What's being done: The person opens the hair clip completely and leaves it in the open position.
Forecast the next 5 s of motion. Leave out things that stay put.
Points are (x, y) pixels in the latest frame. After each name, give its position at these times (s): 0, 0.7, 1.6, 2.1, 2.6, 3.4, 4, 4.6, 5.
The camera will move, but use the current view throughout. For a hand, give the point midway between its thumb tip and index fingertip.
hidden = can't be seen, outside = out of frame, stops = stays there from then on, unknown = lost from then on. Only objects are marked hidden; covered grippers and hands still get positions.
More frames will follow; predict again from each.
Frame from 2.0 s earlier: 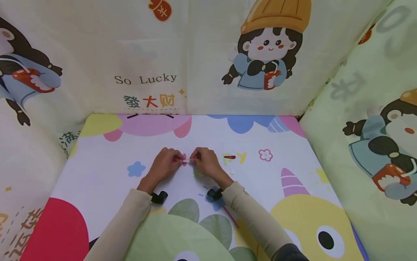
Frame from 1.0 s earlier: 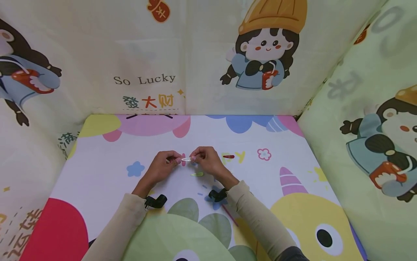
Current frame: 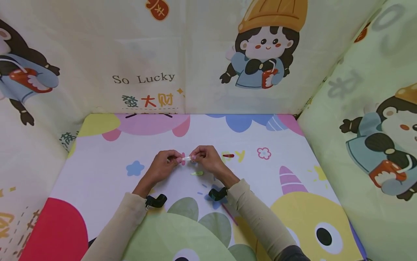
lime green hair clip: (197, 173) (197, 173) (197, 173) (197, 173) (197, 173) (195, 171) (193, 167) stops
left hand: (181, 160) (181, 158) (179, 161) (176, 161) (186, 170) (190, 172) (188, 170) stops
right hand: (189, 158) (188, 157) (187, 160) (191, 160) (200, 170) (198, 171) (195, 165) (195, 164) (195, 169)

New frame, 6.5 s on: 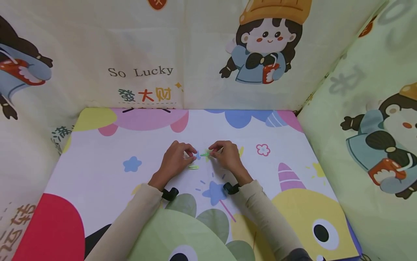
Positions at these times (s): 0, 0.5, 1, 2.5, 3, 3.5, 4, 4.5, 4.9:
left hand: (195, 156) (200, 155) stops

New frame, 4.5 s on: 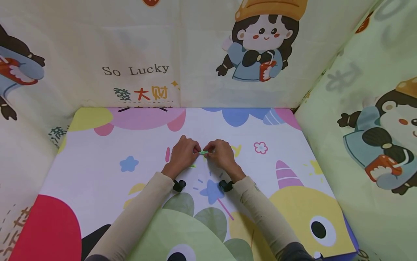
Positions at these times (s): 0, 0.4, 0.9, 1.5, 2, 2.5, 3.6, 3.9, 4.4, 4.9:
left hand: (199, 153) (199, 152) (211, 161) (220, 169) (218, 167) (216, 164) (216, 165) stops
right hand: (205, 153) (207, 153) (219, 156) (226, 166) (226, 166) (224, 162) (224, 162) (224, 162) (224, 163) (223, 167)

